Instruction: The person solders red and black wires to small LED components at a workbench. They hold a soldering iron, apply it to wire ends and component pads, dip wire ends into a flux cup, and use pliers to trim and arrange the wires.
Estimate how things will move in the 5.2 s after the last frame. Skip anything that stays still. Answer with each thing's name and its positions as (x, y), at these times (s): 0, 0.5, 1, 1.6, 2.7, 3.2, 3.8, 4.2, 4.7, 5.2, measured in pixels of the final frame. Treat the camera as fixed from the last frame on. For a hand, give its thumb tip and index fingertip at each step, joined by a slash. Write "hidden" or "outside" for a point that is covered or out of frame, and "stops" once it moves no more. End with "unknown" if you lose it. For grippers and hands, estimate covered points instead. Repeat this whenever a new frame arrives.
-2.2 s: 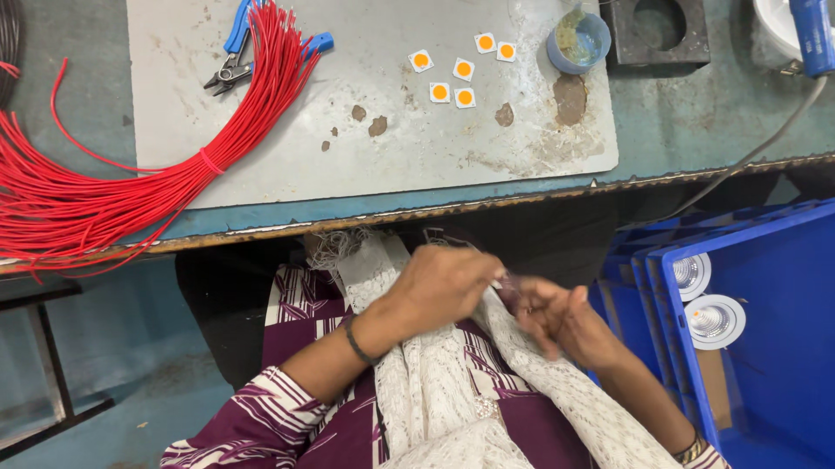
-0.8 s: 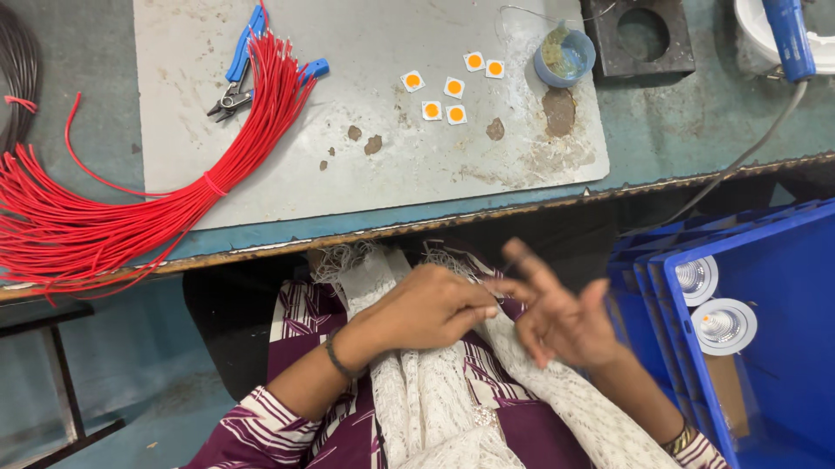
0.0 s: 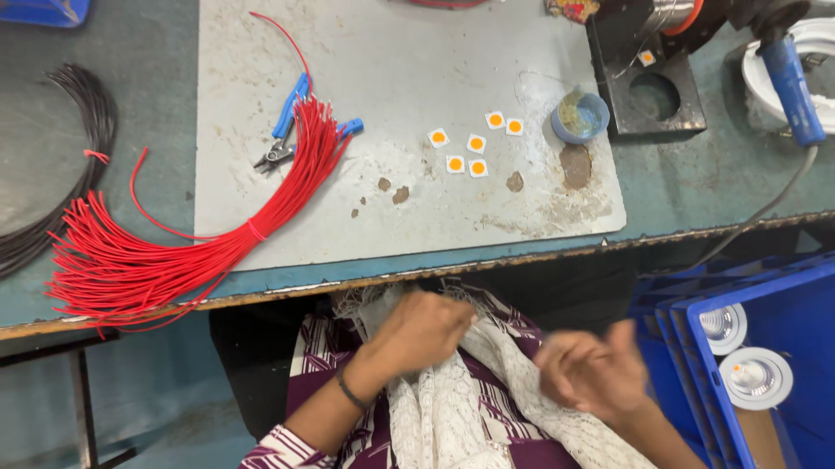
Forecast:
thin silver solder wire: hidden hidden hidden hidden (493, 320) (496, 322) hidden hidden hidden (471, 286)
left hand: (471, 324)/(478, 323) (475, 349)/(476, 349) (471, 332)/(472, 336) (447, 315)/(453, 311) (477, 330)/(480, 323) (468, 318)/(470, 312) (474, 335)/(473, 329) (470, 339)/(471, 333) (460, 331)/(455, 331) (459, 337)/(458, 332)
right hand: (627, 324)/(535, 327) (593, 315)/(522, 331) (585, 308)/(490, 311) (608, 306)/(520, 295) (528, 363)/(504, 346) (593, 340)/(512, 325) (568, 343)/(506, 323) (560, 339)/(512, 305) (533, 342)/(514, 345) (528, 361)/(504, 368)

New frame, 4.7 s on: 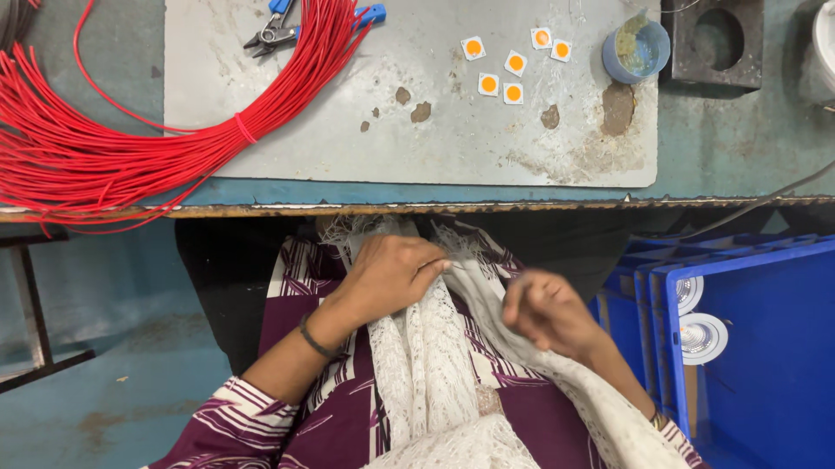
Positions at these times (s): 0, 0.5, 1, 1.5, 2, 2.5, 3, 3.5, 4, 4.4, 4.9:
thin silver solder wire: hidden (470, 228) (457, 277) (433, 246) (403, 168) (446, 113) (469, 98) (488, 119) (479, 125) (485, 126) (476, 116)
left hand: (452, 272)/(447, 272) (452, 279)/(451, 274) (436, 265)/(434, 259) (396, 257)/(393, 248) (365, 208)/(364, 202) (398, 130)/(394, 125) (447, 116)/(439, 109) (467, 104)/(451, 102) (461, 131)/(449, 132) (472, 147)/(463, 139) (469, 121)/(464, 122)
right hand: (520, 291)/(500, 291) (515, 309)/(488, 312) (489, 329)/(478, 307) (508, 294)/(466, 255) (477, 218)/(426, 168) (469, 155)/(436, 159) (608, 116)/(491, 112) (582, 120)/(508, 137) (536, 142)/(484, 120) (572, 161)/(492, 128) (496, 174)/(471, 125)

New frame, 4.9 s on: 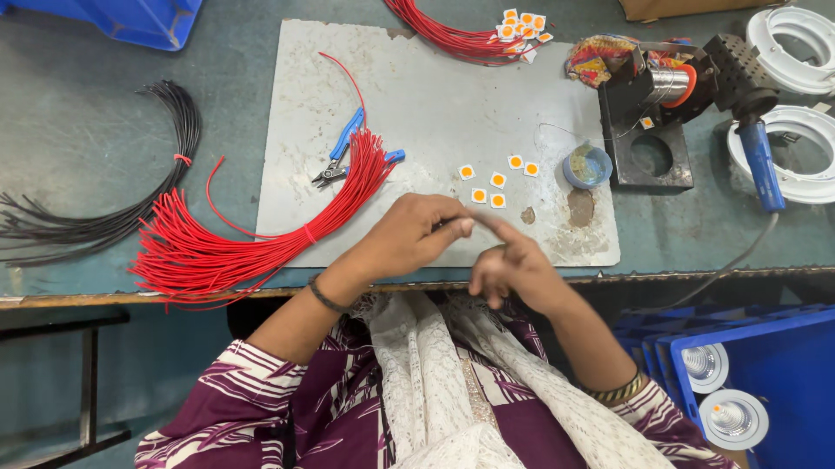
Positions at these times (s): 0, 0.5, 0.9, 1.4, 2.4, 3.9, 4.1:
thin silver solder wire: (475, 219) (463, 227) (468, 237) (487, 241) (487, 248) (479, 240) (481, 254)
left hand: (469, 224)/(466, 224) (460, 219)/(460, 239) (457, 239)/(460, 238) (461, 249)/(470, 237) (480, 245)/(472, 251) (470, 249)/(470, 250) (482, 256)/(486, 263)
right hand: (494, 260)/(473, 223) (464, 241)/(466, 215) (470, 250)/(460, 214) (521, 229)/(512, 257) (488, 258)/(485, 259) (488, 265)/(478, 239) (481, 261)/(487, 253)

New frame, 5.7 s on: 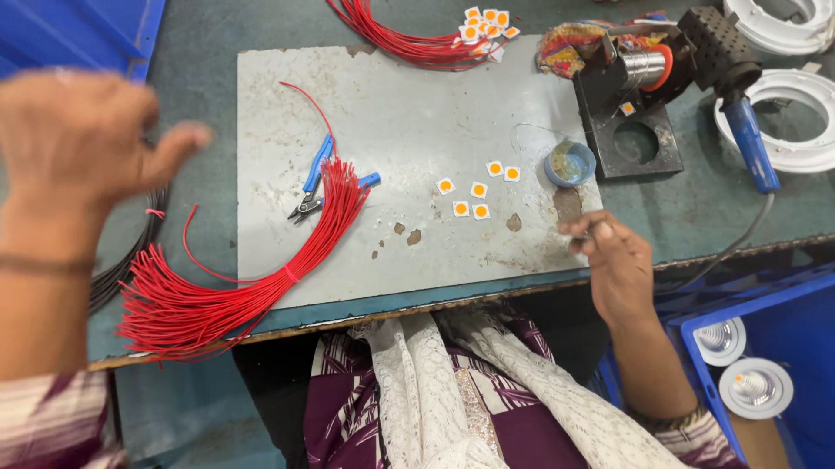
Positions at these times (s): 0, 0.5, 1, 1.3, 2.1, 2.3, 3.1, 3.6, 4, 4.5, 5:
thin silver solder wire: (378, 176) (352, 134) (358, 127) (358, 126) (349, 122) stops
blue-handled soldering iron: (742, 125) (742, 125) (742, 125) (742, 125) (742, 123) (746, 124) (803, 223) (624, 196) (574, 185) (560, 183) (573, 173)
left hand: (206, 138)/(140, 129) (465, 267)/(466, 251) (434, 252)/(440, 226) (444, 224)/(437, 184) (343, 230)/(315, 201) (361, 239)/(322, 203) (360, 240)/(331, 210) (361, 241)/(334, 211) stops
right hand: (597, 228)/(575, 237) (483, 251)/(486, 251) (543, 201)/(541, 203) (547, 209)/(546, 204) (768, 140)/(793, 126) (760, 131)/(795, 113) outside/(831, 212) (638, 183)/(634, 187) (582, 177)/(579, 182) (556, 186)/(556, 182) (574, 170)/(572, 166)

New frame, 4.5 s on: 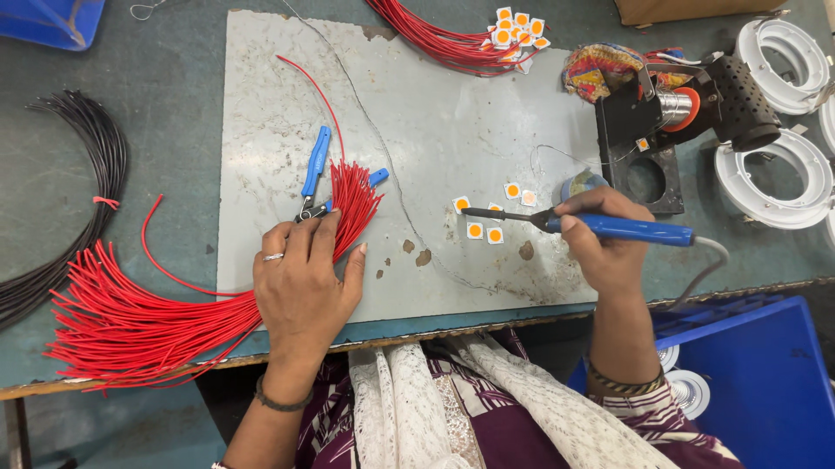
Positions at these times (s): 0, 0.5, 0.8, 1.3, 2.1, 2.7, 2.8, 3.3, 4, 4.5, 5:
blue-handled soldering iron: (587, 224) (598, 213) (585, 211) (586, 198) (580, 208) (579, 209) (586, 206) (584, 202) (578, 202) (627, 241) (660, 284)
white square LED chip with orange centre: (462, 205) (462, 205) (462, 205) (462, 205) (462, 205) (462, 205) (462, 205) (462, 205) (462, 205) (462, 205) (449, 216)
left hand: (359, 248)/(334, 216) (361, 245)/(334, 212) (360, 244)/(335, 211) (360, 244)/(335, 211) (360, 244)/(335, 212) (360, 244)/(335, 212) (360, 244)/(335, 212) (360, 244)/(335, 211) (360, 244)/(336, 211) (431, 247)/(434, 224) (442, 229)/(440, 222)
right hand: (567, 216)/(567, 212) (586, 202)/(583, 197) (574, 199)/(571, 195) (584, 184)/(579, 186) (579, 195)/(577, 195) (578, 194)/(574, 194) (586, 192)/(580, 193) (585, 189)/(578, 190) (580, 188)/(574, 190) (637, 229)/(626, 228) (665, 275)/(651, 278)

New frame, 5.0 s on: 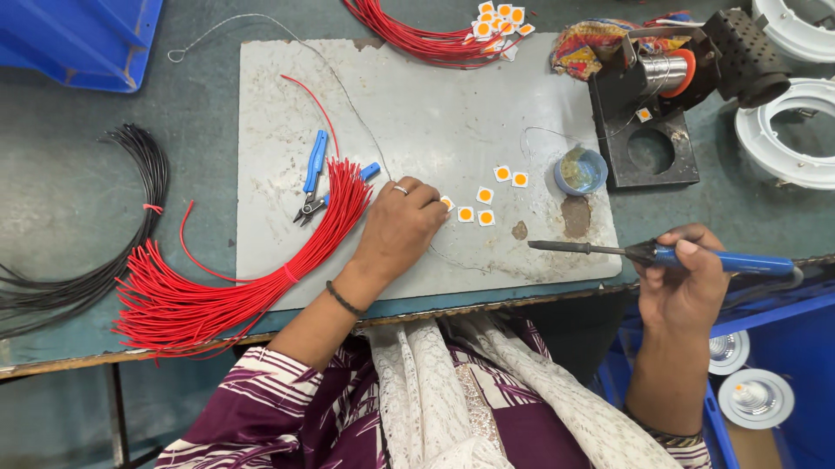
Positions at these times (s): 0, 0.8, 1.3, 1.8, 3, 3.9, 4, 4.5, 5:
blue-handled soldering iron: (671, 255) (669, 266) (667, 265) (670, 266) (673, 271) (671, 275) (670, 276) (643, 260) (570, 201)
white square LED chip with orange centre: (446, 203) (445, 207) (444, 207) (449, 211) hidden (466, 259) (464, 259) (468, 226) (471, 195)
left hand: (444, 217)/(442, 211) (437, 219)/(433, 211) (436, 226)/(433, 212) (445, 223)/(440, 209) (464, 232)/(468, 221) (469, 262)/(461, 254) (469, 267)/(459, 254) (467, 198)/(454, 198) (403, 276)/(372, 300)
right hand: (687, 249)/(673, 254) (684, 261)/(670, 263) (682, 256)/(668, 256) (687, 259)/(671, 259) (692, 263)/(675, 263) (689, 267)/(671, 265) (689, 267)/(671, 266) (659, 249)/(646, 246) (567, 189)/(564, 184)

